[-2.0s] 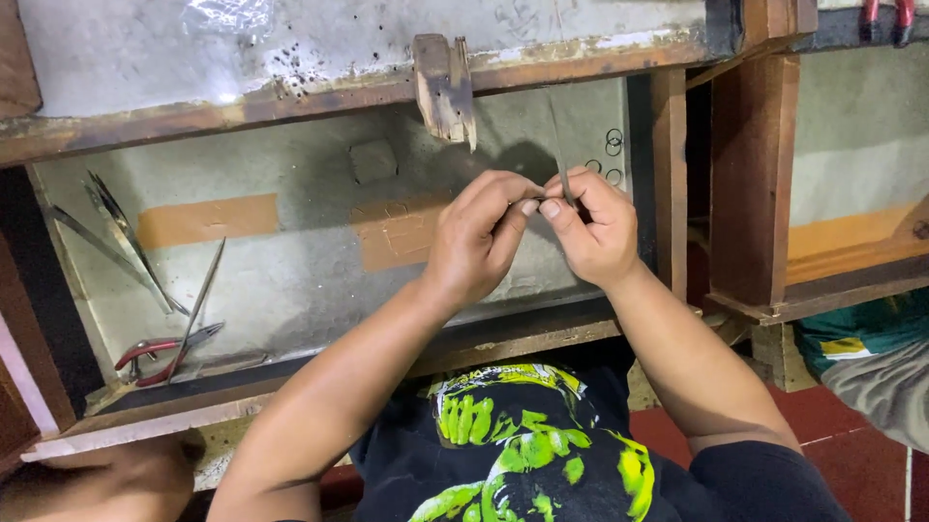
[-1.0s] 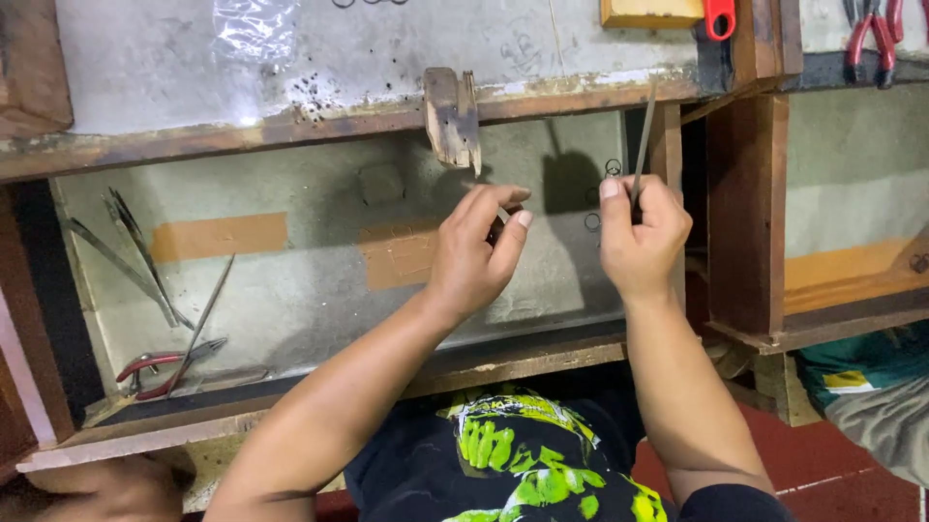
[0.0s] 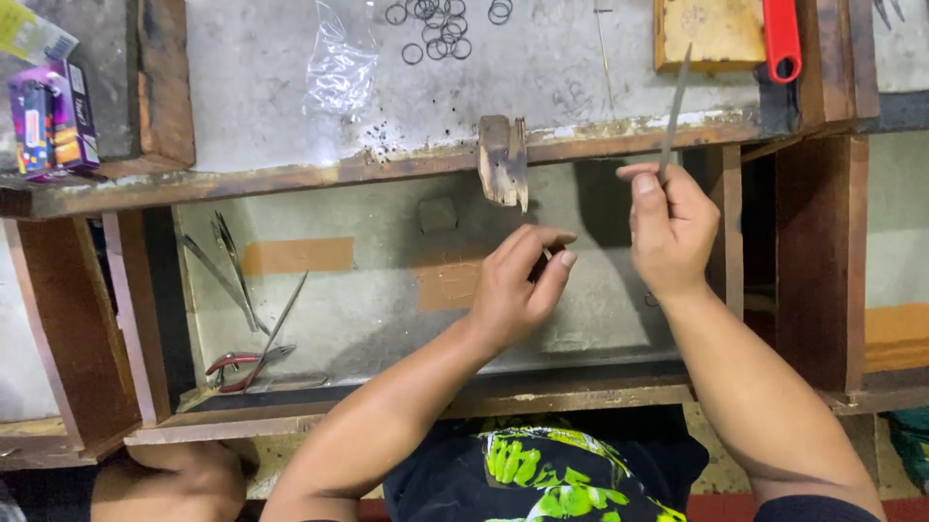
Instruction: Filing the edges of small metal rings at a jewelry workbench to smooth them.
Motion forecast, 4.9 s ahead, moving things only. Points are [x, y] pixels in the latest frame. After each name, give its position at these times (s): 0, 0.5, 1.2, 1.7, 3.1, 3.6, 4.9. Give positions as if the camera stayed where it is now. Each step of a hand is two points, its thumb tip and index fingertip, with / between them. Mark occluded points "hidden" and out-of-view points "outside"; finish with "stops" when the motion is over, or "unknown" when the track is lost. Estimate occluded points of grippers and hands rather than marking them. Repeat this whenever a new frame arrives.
metal hand file: [674, 119] [687, 115] [688, 116] [570, 238] [548, 240] [546, 285] [591, 229]
small dark metal ring: hidden hidden hidden [544, 253] [531, 271] [522, 276] [559, 247]
pile of dark metal rings: [437, 25] [437, 25] [437, 25] [437, 25] [437, 25] [437, 25] [449, 76]
left hand: [570, 252]/[573, 238] [494, 114]/[491, 92] [481, 15]/[476, 20] [535, 255]/[540, 247] [519, 268]/[523, 267] [520, 276]/[517, 282] [471, 91]/[452, 44]
right hand: [640, 177]/[614, 176] [660, 175]/[631, 180] [664, 172]/[636, 173] [555, 249]/[550, 251] [537, 268]/[544, 265] [533, 288]/[542, 281] [566, 253]/[572, 247]

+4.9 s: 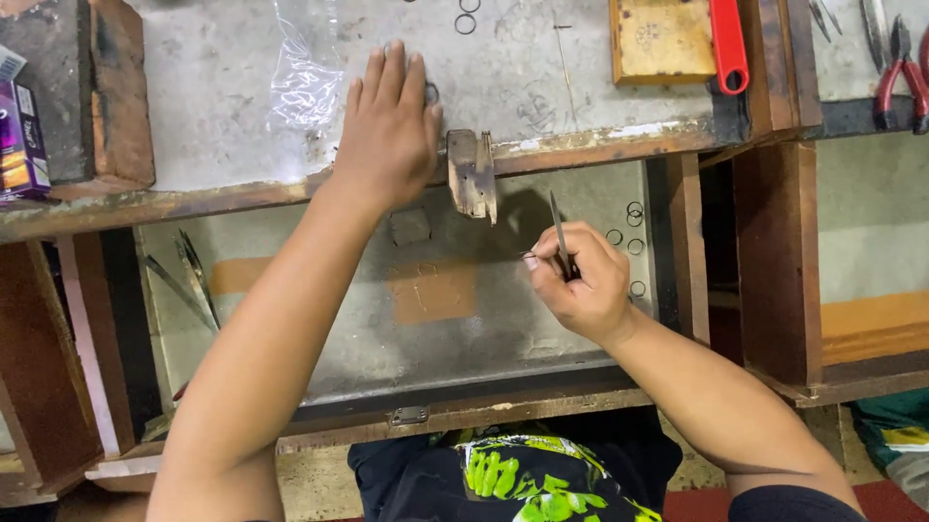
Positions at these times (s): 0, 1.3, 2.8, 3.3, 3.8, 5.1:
metal hand file: [559, 236] [526, 235] [513, 221] [515, 228] [506, 217] [504, 208]
small dark metal ring: [528, 255] [508, 269] [507, 273] [496, 255] [498, 256] [506, 265]
pile of dark metal rings: [414, 90] [396, 113] stops
left hand: [436, 103]/[416, 57] [499, 281]/[499, 273] [499, 281]/[501, 270] [489, 252]/[500, 252] [493, 257]/[504, 266] [497, 263]/[497, 257]
right hand: [535, 261]/[542, 255] [514, 262]/[515, 259] [509, 263]/[504, 276] [504, 260]/[504, 253] [508, 254]/[505, 248] [512, 253]/[502, 262]

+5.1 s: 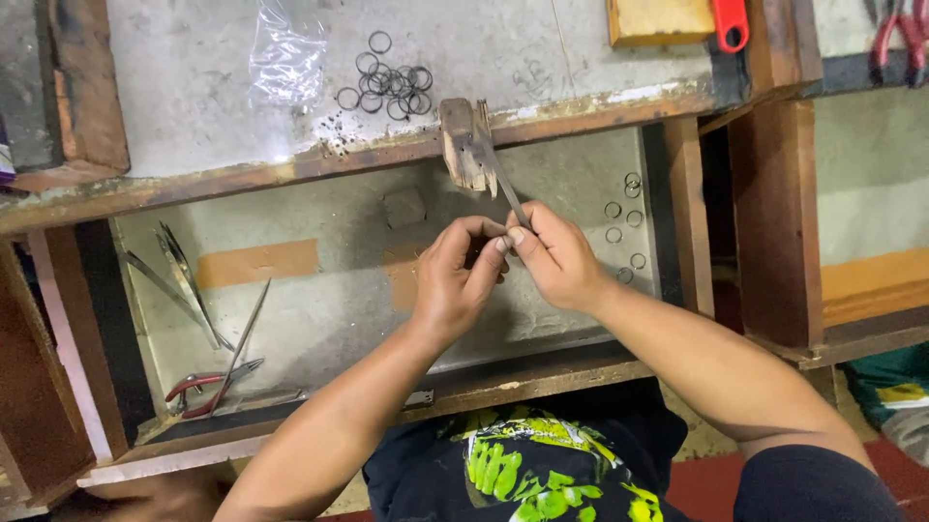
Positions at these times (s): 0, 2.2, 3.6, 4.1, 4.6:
metal hand file: [504, 181] [506, 194] [521, 147] [525, 202] [523, 217]
small dark metal ring: [508, 239] [506, 243] [502, 212] [491, 202] [489, 200]
right hand: [513, 227]/[503, 237] [515, 227]/[506, 232] [546, 202]/[523, 192] [568, 254]/[549, 223] [579, 263]/[555, 243]

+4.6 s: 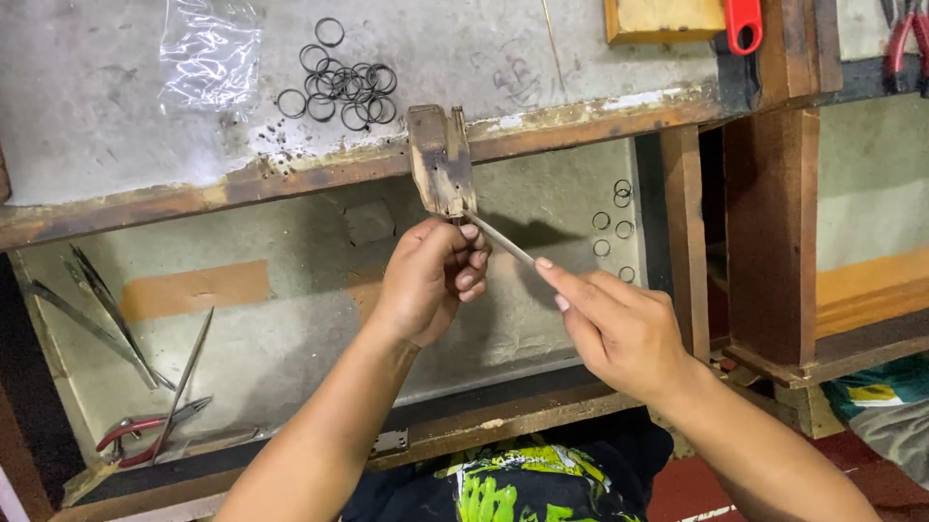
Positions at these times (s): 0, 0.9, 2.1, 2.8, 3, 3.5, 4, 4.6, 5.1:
metal hand file: [504, 242] [516, 245] [508, 247] [485, 198] [495, 232] [481, 218] [501, 229] [508, 251] [505, 250]
right hand: [567, 295]/[541, 273] [554, 305]/[539, 276] [553, 298]/[532, 277] [540, 273]/[517, 243] [543, 293]/[523, 266] [533, 279]/[511, 253] [544, 289]/[529, 258] [556, 307]/[542, 285] [555, 313]/[539, 291]

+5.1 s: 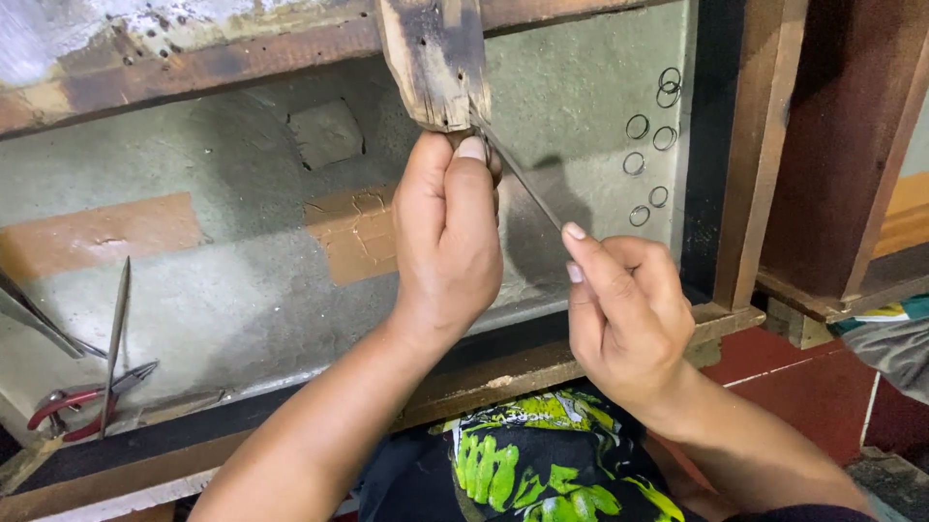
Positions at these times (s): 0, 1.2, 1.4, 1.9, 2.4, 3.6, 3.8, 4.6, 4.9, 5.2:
metal hand file: [521, 175] [499, 146] [481, 120] [493, 132] [498, 141] [468, 104] [485, 127] [473, 108] [491, 127] [486, 103]
left hand: [462, 148]/[488, 177] [466, 144]/[479, 181] [465, 143]/[482, 177] [467, 143]/[480, 179] [464, 143]/[483, 168] [465, 143]/[488, 161] [462, 143]/[493, 148] [464, 142]/[485, 166] [465, 144]/[485, 172] [467, 143]/[478, 172]
right hand: [585, 259]/[568, 233] [577, 235]/[563, 211] [567, 208]/[545, 183] [573, 216]/[555, 197] [572, 224]/[559, 201] [540, 168]/[516, 145] [555, 197]/[538, 178] [544, 167]/[520, 141] [561, 207]/[552, 182] [538, 160]/[529, 113]

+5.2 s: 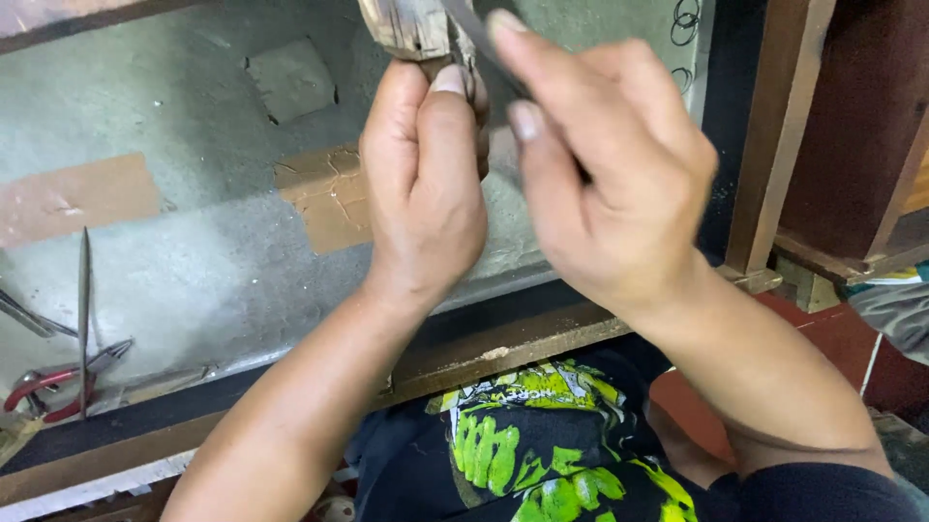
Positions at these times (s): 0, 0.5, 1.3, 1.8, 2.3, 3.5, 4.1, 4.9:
metal hand file: [473, 29] [519, 100] [507, 83] [502, 73] [495, 62] [490, 57] [506, 80] [499, 64]
right hand: [536, 101]/[525, 38] [587, 204]/[569, 152] [571, 189]/[560, 142] [567, 177]/[556, 129] [559, 169]/[546, 117] [546, 162]/[534, 104] [561, 185]/[550, 136] [553, 166]/[543, 111]

